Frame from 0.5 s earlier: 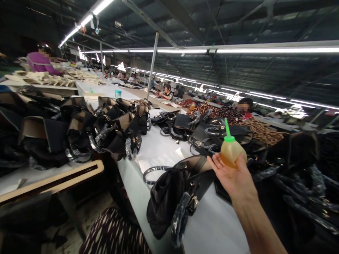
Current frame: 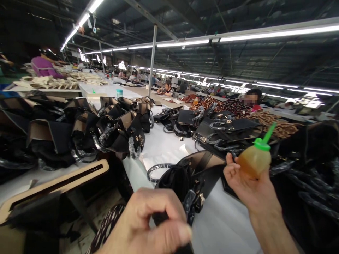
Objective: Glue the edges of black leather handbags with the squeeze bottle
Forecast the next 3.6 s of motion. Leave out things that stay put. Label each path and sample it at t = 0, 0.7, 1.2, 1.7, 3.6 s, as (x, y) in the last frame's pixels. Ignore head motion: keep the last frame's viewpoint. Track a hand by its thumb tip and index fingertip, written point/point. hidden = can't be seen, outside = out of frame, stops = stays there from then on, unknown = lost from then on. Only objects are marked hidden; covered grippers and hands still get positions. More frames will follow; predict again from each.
glue squeeze bottle with green nozzle: (255, 159) (288, 251) (251, 239) (245, 229) (242, 220)
pink thread snips: hidden hidden outside outside (200, 223)
right hand: (261, 162)/(239, 158) outside/(272, 238) (280, 248)/(237, 223) outside (199, 207)/(188, 214)

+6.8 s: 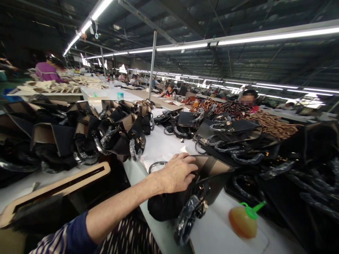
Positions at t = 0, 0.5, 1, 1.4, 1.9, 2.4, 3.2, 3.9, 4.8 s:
black leather handbag with tan side panels: (192, 189) (194, 188) (194, 187) (194, 189) (201, 196) (204, 194) (212, 203) (208, 206) (207, 201)
left hand: (194, 174)/(197, 175) (179, 179)/(186, 174) (179, 194)/(181, 193) (172, 190)/(175, 194) (170, 183)/(174, 184) (171, 172)/(176, 170) (198, 168)/(181, 158) (207, 181)/(197, 165) (191, 163)/(193, 160)

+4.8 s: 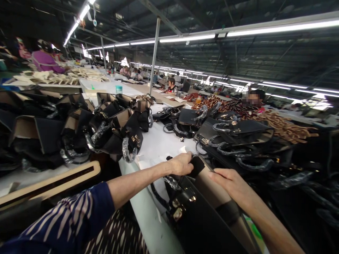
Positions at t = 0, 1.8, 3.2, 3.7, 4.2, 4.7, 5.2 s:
glue squeeze bottle with green nozzle: (256, 235) (251, 238) outside outside outside outside outside
black leather handbag with tan side panels: (207, 213) (161, 230) (163, 242) (162, 236) (162, 239) (160, 247) (162, 248)
left hand: (191, 167)/(192, 163) (183, 185)/(180, 188) (184, 188)/(181, 191) stops
right hand: (208, 173)/(216, 184) (239, 240)/(248, 231) outside/(254, 243) outside/(259, 246) outside/(248, 241) outside/(229, 239) outside/(244, 238)

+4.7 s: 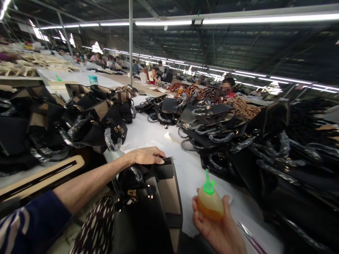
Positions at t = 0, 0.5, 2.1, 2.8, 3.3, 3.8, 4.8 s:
glue squeeze bottle with green nozzle: (210, 201) (213, 198) (217, 177) (208, 171) (203, 168) stops
black leather handbag with tan side panels: (148, 208) (149, 208) (140, 212) stops
left hand: (164, 164)/(163, 167) (165, 163)/(164, 166) (161, 169)/(161, 169) (159, 171)/(161, 171) stops
right hand: (221, 195)/(201, 191) (228, 199)/(210, 188) (217, 179)/(222, 166) unknown

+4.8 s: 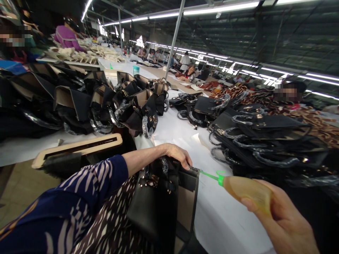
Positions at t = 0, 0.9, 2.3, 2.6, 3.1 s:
glue squeeze bottle with green nozzle: (246, 193) (246, 199) (242, 215) (243, 220) (245, 233)
right hand: (248, 197)/(252, 184) (246, 202)/(248, 189) (244, 223)/(246, 204) (244, 228)/(246, 208) (250, 244)/(247, 220)

